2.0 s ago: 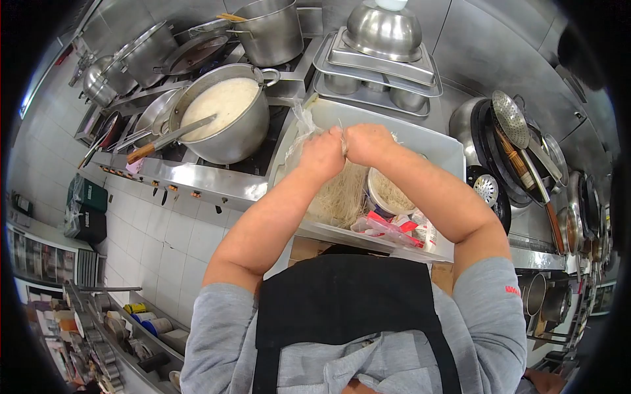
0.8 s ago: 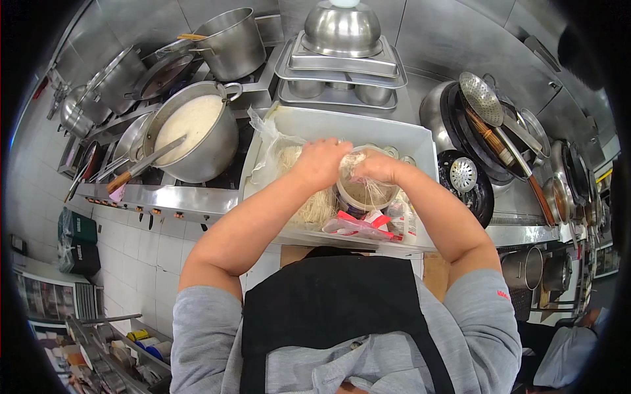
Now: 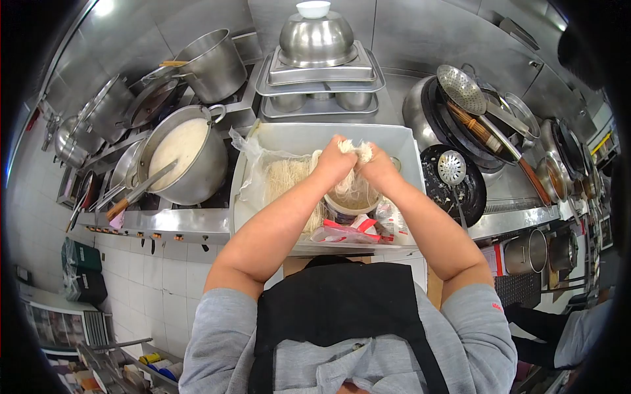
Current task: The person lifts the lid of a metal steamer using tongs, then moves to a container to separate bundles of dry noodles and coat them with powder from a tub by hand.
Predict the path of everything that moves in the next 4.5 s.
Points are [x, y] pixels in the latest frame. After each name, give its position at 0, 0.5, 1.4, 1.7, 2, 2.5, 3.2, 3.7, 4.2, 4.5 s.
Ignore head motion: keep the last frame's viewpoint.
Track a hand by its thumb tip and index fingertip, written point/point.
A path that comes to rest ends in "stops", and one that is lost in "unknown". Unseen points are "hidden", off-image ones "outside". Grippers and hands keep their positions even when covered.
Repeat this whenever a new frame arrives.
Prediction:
bundle of dry white noodles: [353, 158] [359, 166] [360, 157] [360, 156] [364, 156] [360, 155] [356, 166] [355, 160] [359, 170] [358, 169]
left hand: [352, 152]/[347, 140] [355, 147]/[342, 144] [365, 156]/[362, 138] [372, 172]/[379, 159] [374, 184]/[381, 172] [365, 173]/[369, 163] [369, 177]/[371, 173] [370, 180]/[365, 172] [355, 184]/[355, 177] [347, 182]/[350, 174]
right hand: [352, 156]/[353, 148] [356, 160]/[352, 152] [360, 145]/[355, 137] [356, 141]/[358, 133] [358, 139]/[361, 133] [358, 137]/[356, 131] [344, 121]/[335, 121] [339, 127]/[337, 134] [350, 131]/[355, 130] [363, 129]/[362, 132]

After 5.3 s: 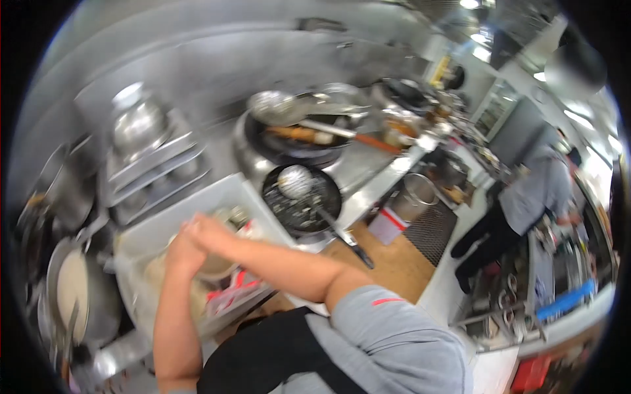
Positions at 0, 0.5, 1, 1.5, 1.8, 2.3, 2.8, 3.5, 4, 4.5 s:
bundle of dry white noodles: [189, 236] [199, 234] [187, 242] [176, 226] [173, 225] [178, 225] [181, 225] [200, 255] [203, 238] [215, 241]
left hand: [200, 236]/[201, 226] [209, 239]/[197, 222] [188, 252]/[180, 229] [190, 234]/[187, 226] [181, 225]/[185, 221] [190, 223]/[194, 219] [192, 217]/[195, 217] [209, 255]/[214, 243] [214, 247]/[210, 220] [212, 244]/[196, 216]
right hand: [187, 224]/[195, 222] [193, 216]/[187, 223] [208, 240]/[207, 233] [200, 229]/[189, 212] [180, 249]/[183, 214] [186, 242]/[178, 226] [191, 240]/[188, 231] [209, 244]/[192, 236] [212, 232]/[203, 225] [219, 243]/[220, 243]

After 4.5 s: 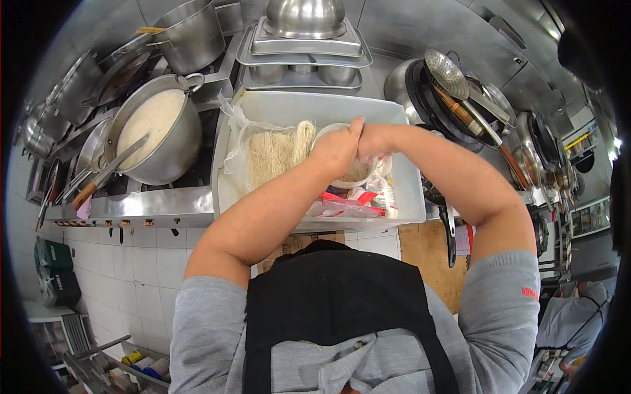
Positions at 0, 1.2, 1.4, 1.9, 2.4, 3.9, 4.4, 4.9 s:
bundle of dry white noodles: [358, 150] [348, 143] [348, 143] [344, 138] [341, 146] hidden hidden hidden
left hand: [353, 150]/[353, 117] [345, 143]/[346, 136] [346, 142]/[349, 134] [345, 141]/[335, 127] [339, 147]/[343, 135] [346, 155]/[350, 138] [342, 166]/[359, 154] [349, 154]/[352, 143]
right hand: [360, 154]/[361, 155] [351, 139]/[357, 135] [351, 140]/[359, 138] [356, 137]/[358, 137] [366, 129]/[359, 123] [384, 121]/[376, 116] [378, 125]/[369, 123] [381, 122]/[371, 119]

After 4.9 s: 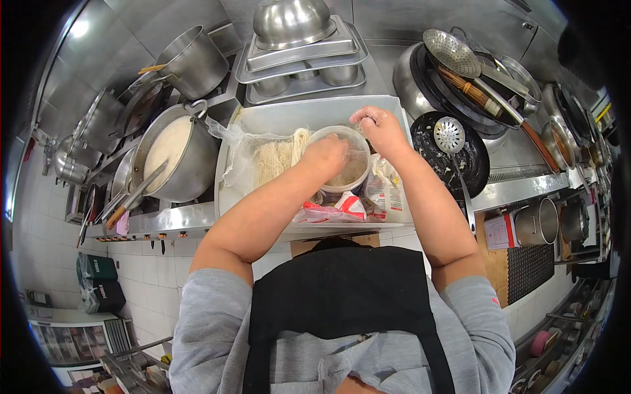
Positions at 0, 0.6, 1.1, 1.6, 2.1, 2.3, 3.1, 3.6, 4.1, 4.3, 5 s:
left hand: [343, 156]/[347, 144] [339, 147]/[336, 140] [343, 152]/[342, 144] [349, 132]/[340, 128] [270, 100]/[279, 91] [263, 100]/[270, 91] [257, 98]/[259, 90] [266, 100]/[270, 93] stops
right hand: [365, 119]/[355, 118] [366, 118]/[354, 116] [363, 122]/[353, 118] [348, 146]/[341, 136] [327, 168]/[317, 162] [324, 165]/[314, 160] [314, 148]/[328, 145] [335, 172]/[316, 159] [326, 161]/[322, 144] [323, 156]/[328, 142] [319, 168]/[318, 150]

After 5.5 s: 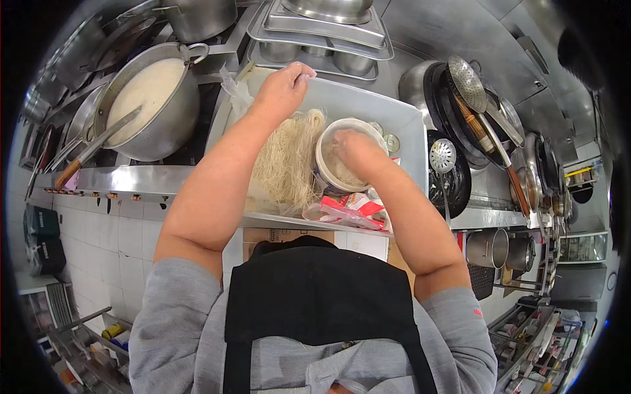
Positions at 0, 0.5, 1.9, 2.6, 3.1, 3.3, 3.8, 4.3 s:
large bundle of dry white noodles: [287, 162] [287, 162] [289, 157] [282, 151] [290, 131] [310, 119] [320, 117] [320, 122]
clear plastic bag: [237, 99] [237, 99] [209, 95] [211, 91] [249, 110] stops
left hand: [306, 75]/[310, 72] [304, 92]/[298, 87] [266, 70]/[265, 65] [285, 67]/[278, 76] [299, 77]/[295, 104] [309, 153]/[290, 107] [306, 136]/[298, 108] [305, 137]/[307, 110]
right hand: [338, 145]/[338, 139] [336, 138]/[349, 145] [250, 126]/[236, 117] [273, 135]/[262, 119] [312, 103]/[309, 92] [320, 103]/[318, 93] [333, 106]/[333, 91] [332, 124]/[320, 91]

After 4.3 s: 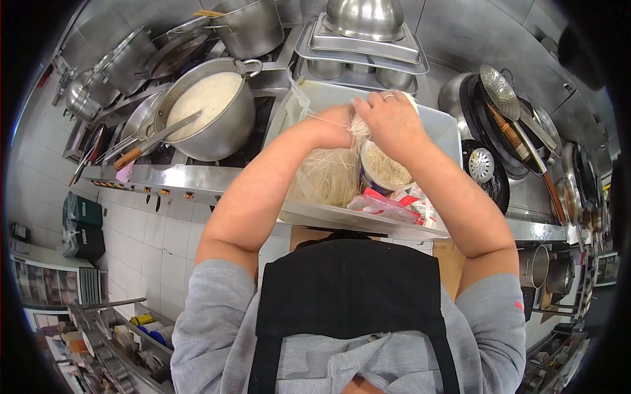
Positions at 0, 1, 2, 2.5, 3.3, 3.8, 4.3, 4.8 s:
large bundle of dry white noodles: [363, 125] [388, 143] [405, 141] [406, 142] [414, 125] [407, 124] [403, 123] [400, 119]
left hand: [350, 138]/[351, 116] [378, 135]/[381, 123] [420, 108]/[412, 112] [409, 104]/[408, 104] [424, 146]/[427, 128] [410, 150]/[416, 129] [411, 145]/[416, 125] [406, 144]/[412, 124]
right hand: [373, 127]/[361, 98] [379, 146]/[378, 139] [415, 123]/[402, 118] [398, 135]/[399, 116] [402, 120]/[402, 111] [403, 125]/[408, 104] [403, 144]/[419, 101] [420, 148]/[420, 141]

